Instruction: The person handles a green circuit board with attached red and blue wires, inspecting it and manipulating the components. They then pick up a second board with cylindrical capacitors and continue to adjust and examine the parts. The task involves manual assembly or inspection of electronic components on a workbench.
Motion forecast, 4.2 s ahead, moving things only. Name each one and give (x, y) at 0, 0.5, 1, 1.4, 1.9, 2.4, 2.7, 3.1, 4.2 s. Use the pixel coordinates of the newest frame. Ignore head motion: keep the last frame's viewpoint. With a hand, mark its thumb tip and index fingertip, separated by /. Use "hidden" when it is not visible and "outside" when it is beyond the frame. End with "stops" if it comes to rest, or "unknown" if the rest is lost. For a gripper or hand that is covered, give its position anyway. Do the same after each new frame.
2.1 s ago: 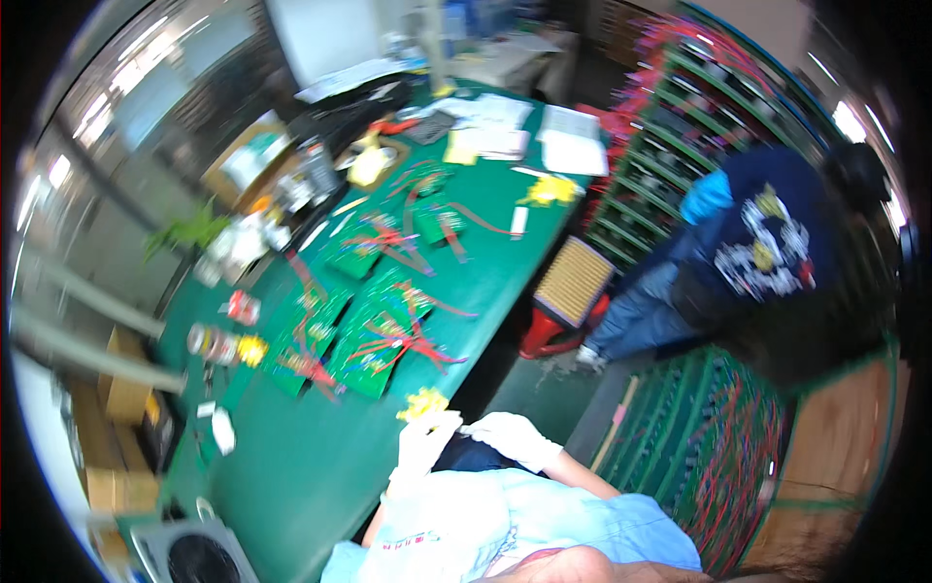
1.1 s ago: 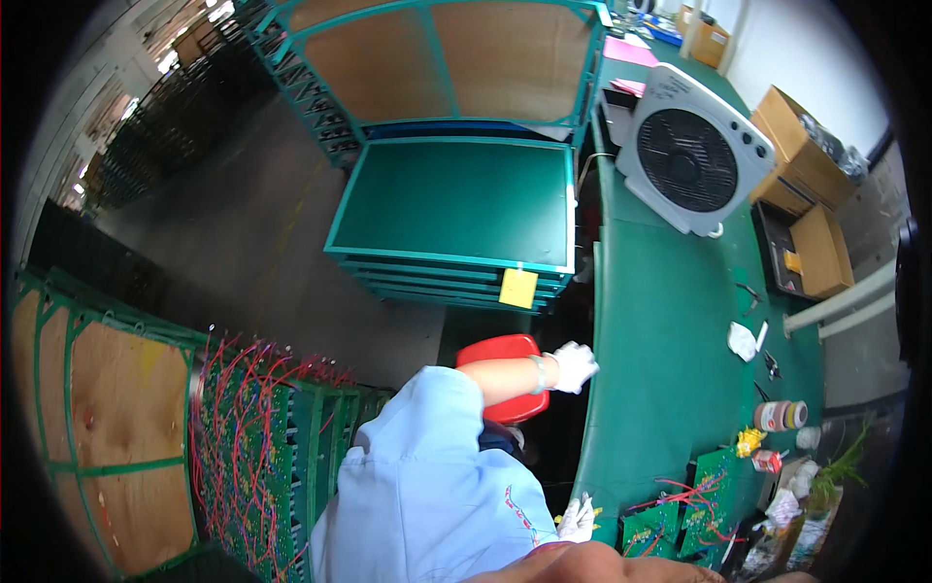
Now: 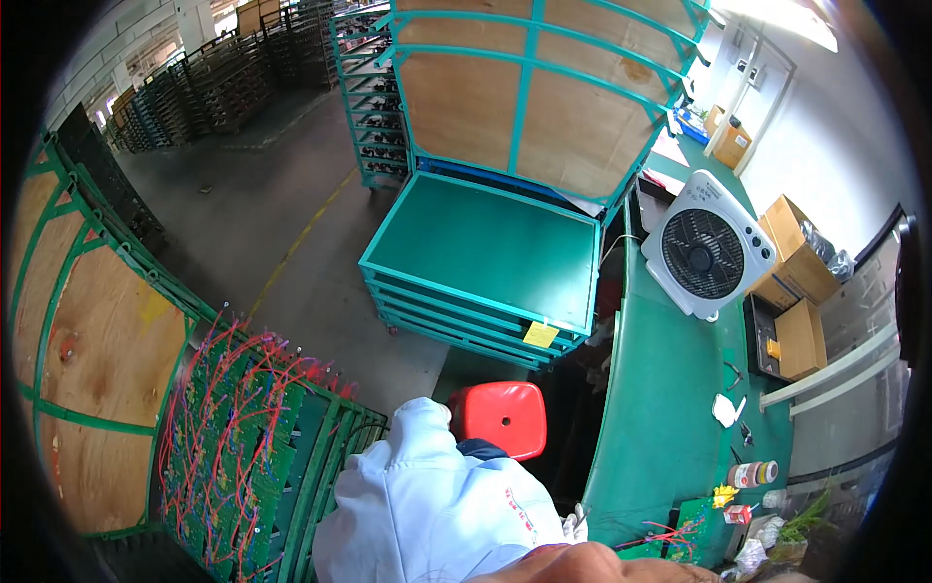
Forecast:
small blade with white-wrapped handle: hidden hidden hidden hidden hidden (414, 493) (399, 474) hidden hidden
left hand: (455, 430)/(444, 424) (506, 448)/(501, 438) (618, 422)/(632, 400) (632, 423)/(651, 410) (639, 442)/(654, 435) (639, 461)/(652, 458) (637, 464)/(651, 463) (621, 471)/(634, 477) (621, 463)/(633, 471)
right hand: (566, 508)/(577, 495) (551, 525)/(558, 515) (536, 557)/(538, 549) (477, 525)/(476, 519) (428, 496)/(430, 488) (423, 492)/(424, 488) (410, 476)/(411, 475) (422, 493)/(420, 495) (438, 460)/(434, 460)

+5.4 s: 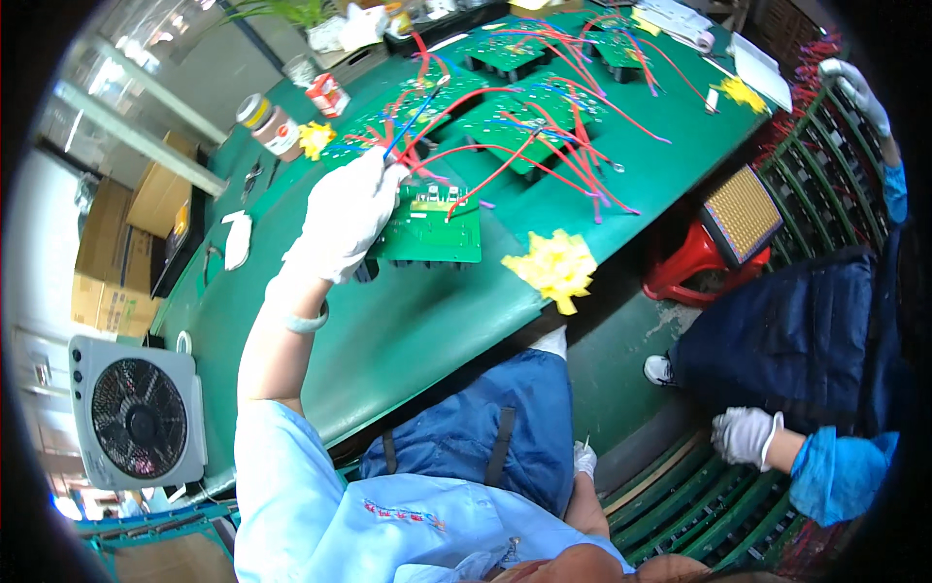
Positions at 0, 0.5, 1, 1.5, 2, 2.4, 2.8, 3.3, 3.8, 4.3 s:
green circuit board with red and blue wires: (425, 224) (318, 331) (331, 330) (344, 362) (343, 363) (336, 364) (342, 368) (338, 373) (346, 373) (338, 359)
small blade with white-wrapped handle: hidden hidden (429, 304) (406, 330) (385, 354) (388, 360) hidden hidden hidden hidden
small piece of yellow tape: (430, 206) (430, 206) (430, 206) (430, 206) (430, 206) (430, 206) (391, 352) (390, 351) (485, 304) (584, 272)
left hand: (400, 174)/(393, 174) (299, 337)/(302, 305) (289, 318)/(305, 306) (318, 338)/(315, 312) (319, 348)/(318, 323) (315, 352)/(315, 326) (322, 352)/(325, 328) (319, 349)/(329, 327) (322, 352)/(326, 329) (305, 348)/(305, 325)
right hand: (578, 441)/(574, 444) (640, 416)/(635, 415) (408, 317)/(419, 297) (380, 392)/(407, 340) (396, 374)/(393, 349) (399, 376)/(395, 355) (394, 371)/(372, 342) (394, 362)/(358, 344) (474, 341)/(441, 310) (566, 315)/(565, 282)

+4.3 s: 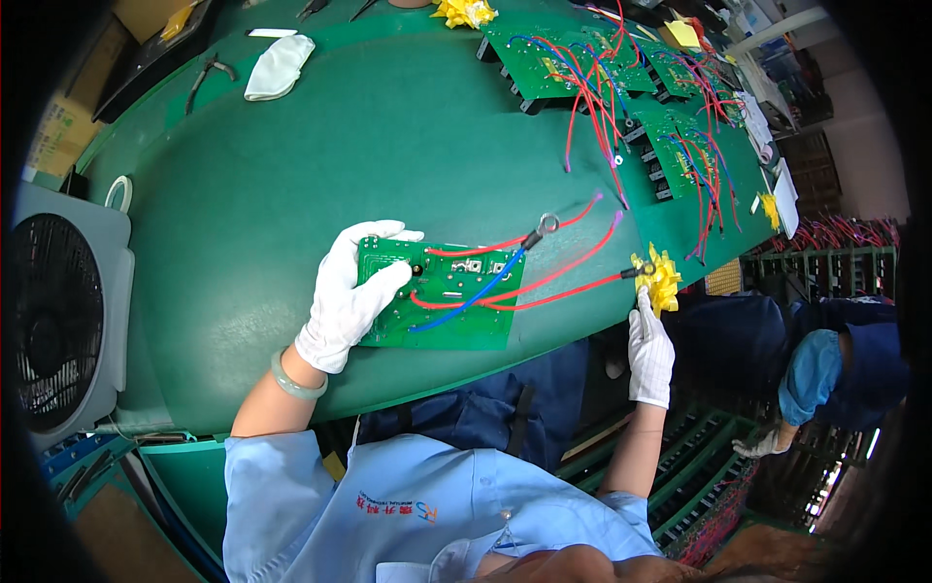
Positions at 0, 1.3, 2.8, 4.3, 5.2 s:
left hand: (396, 268)/(393, 230) (368, 245)/(401, 220) (377, 248)/(408, 241) stops
right hand: (633, 315)/(643, 290) (535, 278)/(560, 239) (486, 326)/(476, 302) (467, 339)/(452, 318) (469, 333)/(451, 306)

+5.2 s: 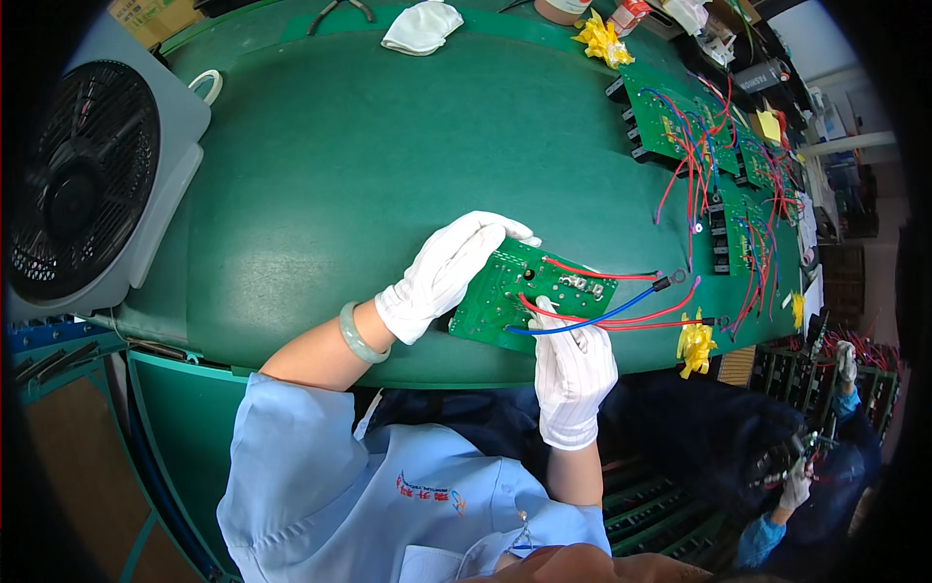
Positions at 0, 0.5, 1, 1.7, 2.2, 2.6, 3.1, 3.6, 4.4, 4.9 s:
green circuit board with red and blue wires: (530, 299) (530, 299) (530, 298) (529, 302) (533, 303) (529, 302) (523, 295) (518, 289) (407, 121) (534, 221)
small blade with white-wrapped handle: hidden (545, 327) (541, 327) (545, 325) (566, 344) (562, 305) (560, 301) (556, 311) (550, 324) (559, 330)
left hand: (495, 233)/(519, 235) (496, 233)/(520, 237) (497, 232)/(520, 237) (492, 235)/(518, 236) (488, 229)/(516, 223) (502, 262)/(511, 221) unknown
right hand: (545, 338)/(546, 308) (536, 334)/(532, 308) (537, 345)/(534, 317) (550, 342)/(551, 323) (558, 349)/(571, 333) (561, 328)/(578, 308) (561, 325)/(573, 297) (556, 327)/(568, 309) (538, 348)/(551, 320) (549, 361)/(561, 330)

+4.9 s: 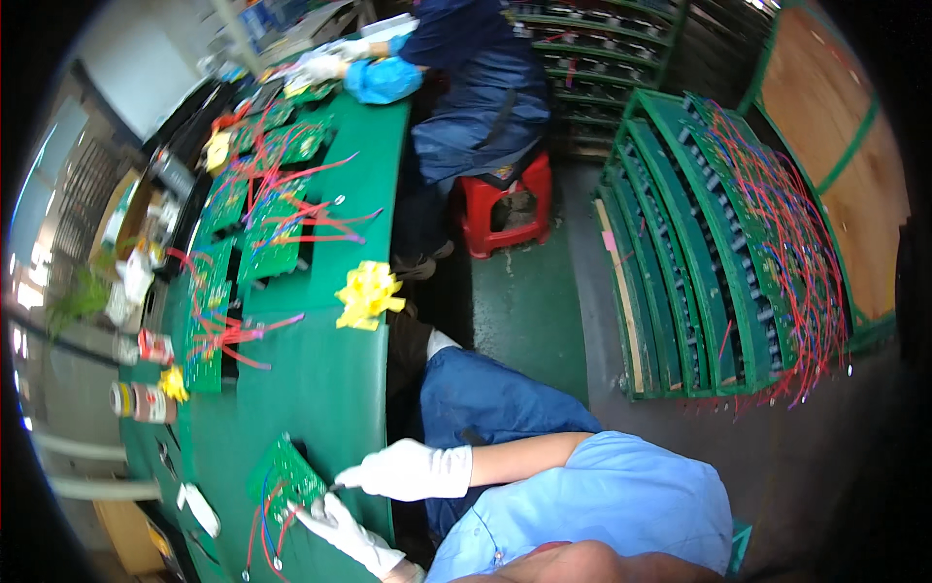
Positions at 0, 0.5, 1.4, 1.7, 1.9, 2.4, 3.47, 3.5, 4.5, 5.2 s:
green circuit board with red and blue wires: (287, 478) (296, 469) (314, 470) (315, 472) (315, 472) (317, 471) (313, 470) (313, 469) (308, 473) (305, 469)
small blade with white-wrapped handle: (341, 485) (366, 443) (346, 460) (349, 465) (350, 466) (349, 467) (338, 447) (339, 446) (336, 458) (351, 427)
left hand: (326, 497)/(292, 498) (300, 525)/(286, 521) (285, 491)/(274, 474) (288, 494)/(274, 477) (288, 493)/(274, 476) (291, 493)/(275, 476) (292, 492)/(276, 475) (292, 491)/(275, 475) (292, 490)/(275, 475) (290, 495)/(284, 478)
right hand: (370, 488)/(344, 480) (377, 449)/(363, 436) (368, 456)/(341, 450) (372, 460)/(345, 456) (373, 462)/(346, 457) (371, 461)/(347, 460) (361, 445)/(328, 444) (361, 442)/(328, 440) (363, 442)/(323, 458) (362, 423)/(338, 422)

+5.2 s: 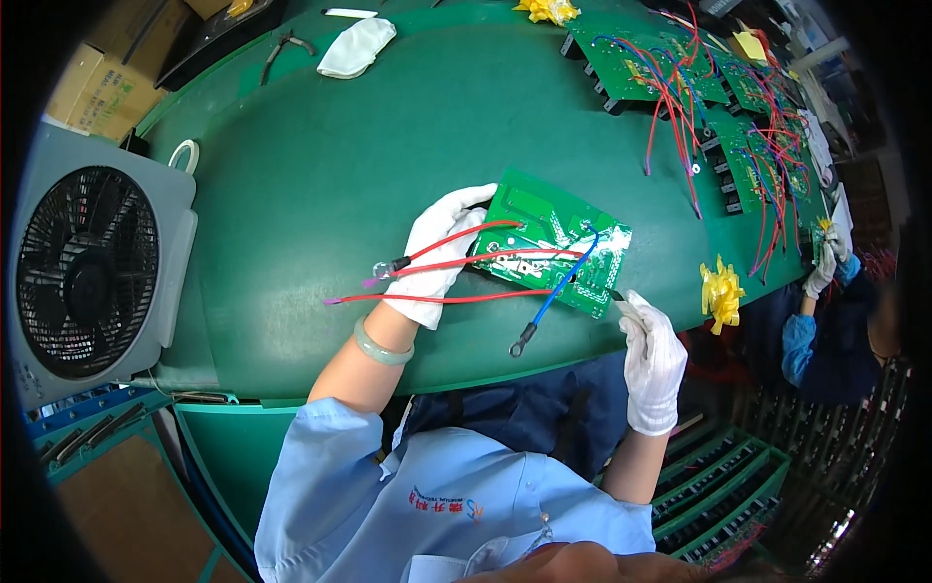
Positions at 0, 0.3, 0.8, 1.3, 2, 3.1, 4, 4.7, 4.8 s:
green circuit board with red and blue wires: (552, 243) (538, 245) (507, 254) (501, 249) (514, 233) (506, 229) (506, 229) (541, 251) (549, 256)
small blade with white-wrapped handle: (625, 306) (643, 271) (624, 256) (624, 257) (625, 252) (648, 248) (595, 284) (612, 307) (624, 303)
left hand: (486, 212)/(497, 192) (479, 219)/(477, 167) (487, 227)/(493, 181) (498, 232)/(491, 179) (491, 222)/(500, 174) (464, 312)/(465, 287) (438, 207)/(436, 159) (483, 266)/(482, 190) (482, 272)/(486, 195)
right hand: (630, 318)/(635, 295) (633, 284)/(652, 259) (626, 269)/(639, 250) (623, 269)/(637, 252) (623, 261)/(635, 244) (639, 255)/(652, 235) (594, 291)/(599, 261) (612, 295)/(605, 265) (612, 288)/(621, 258)

